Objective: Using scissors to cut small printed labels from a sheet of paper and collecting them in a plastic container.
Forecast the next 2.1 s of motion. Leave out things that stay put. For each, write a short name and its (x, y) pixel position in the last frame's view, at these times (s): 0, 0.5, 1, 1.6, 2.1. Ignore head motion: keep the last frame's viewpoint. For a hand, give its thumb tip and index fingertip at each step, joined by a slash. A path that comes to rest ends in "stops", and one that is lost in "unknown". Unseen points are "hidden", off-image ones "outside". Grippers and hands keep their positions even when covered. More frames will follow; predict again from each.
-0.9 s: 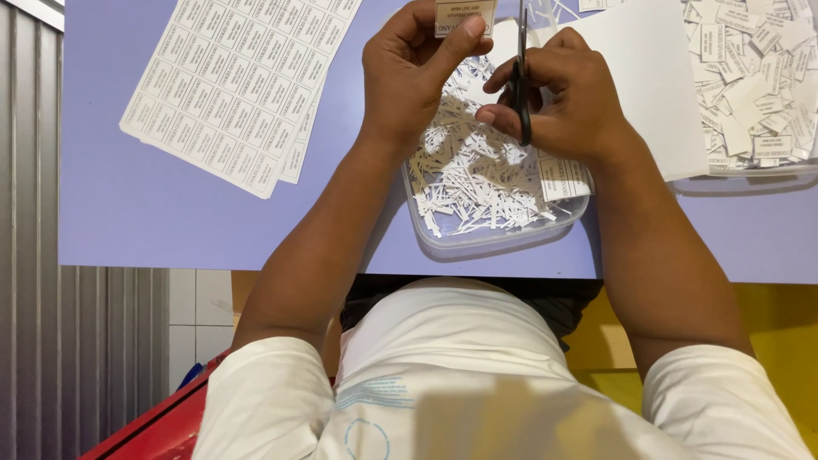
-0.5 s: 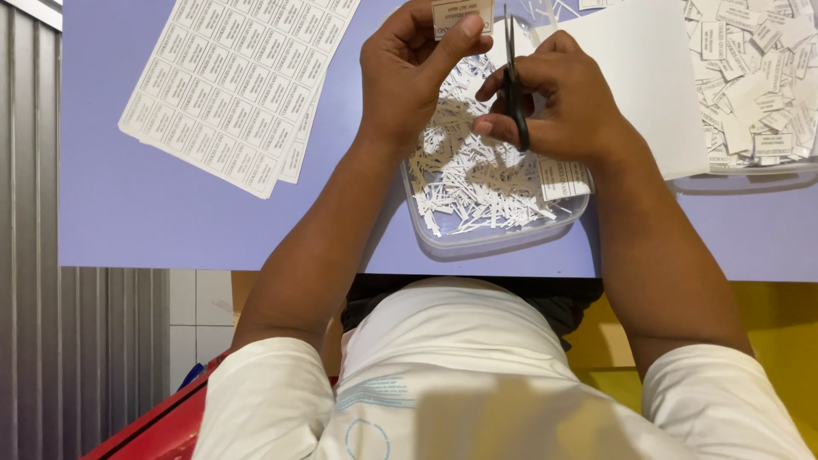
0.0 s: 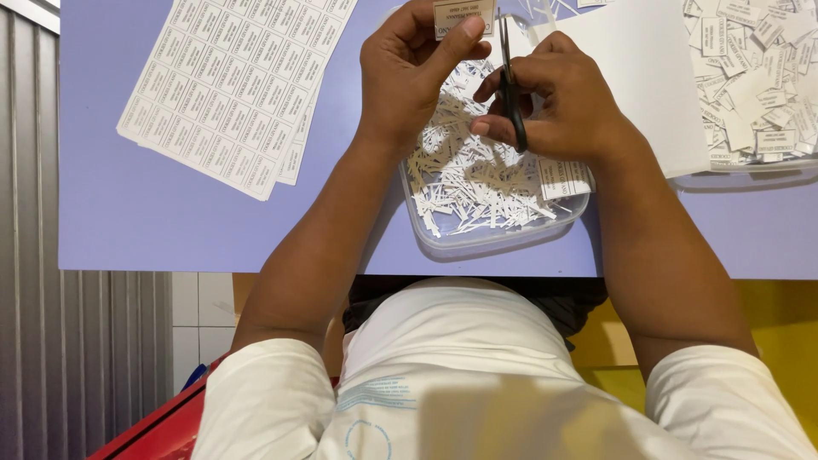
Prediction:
small printed paper label: (464, 17) (454, 18) (454, 21) (470, 30) (471, 35)
left hand: (477, 29)/(472, 19) (466, 28)/(459, 32) (468, 32)/(459, 24) (482, 38)/(472, 23) (486, 46)/(475, 32)
right hand: (473, 136)/(503, 115) (474, 142)/(498, 117) (475, 142)/(490, 116) (475, 141)/(483, 113) (477, 141)/(480, 107)

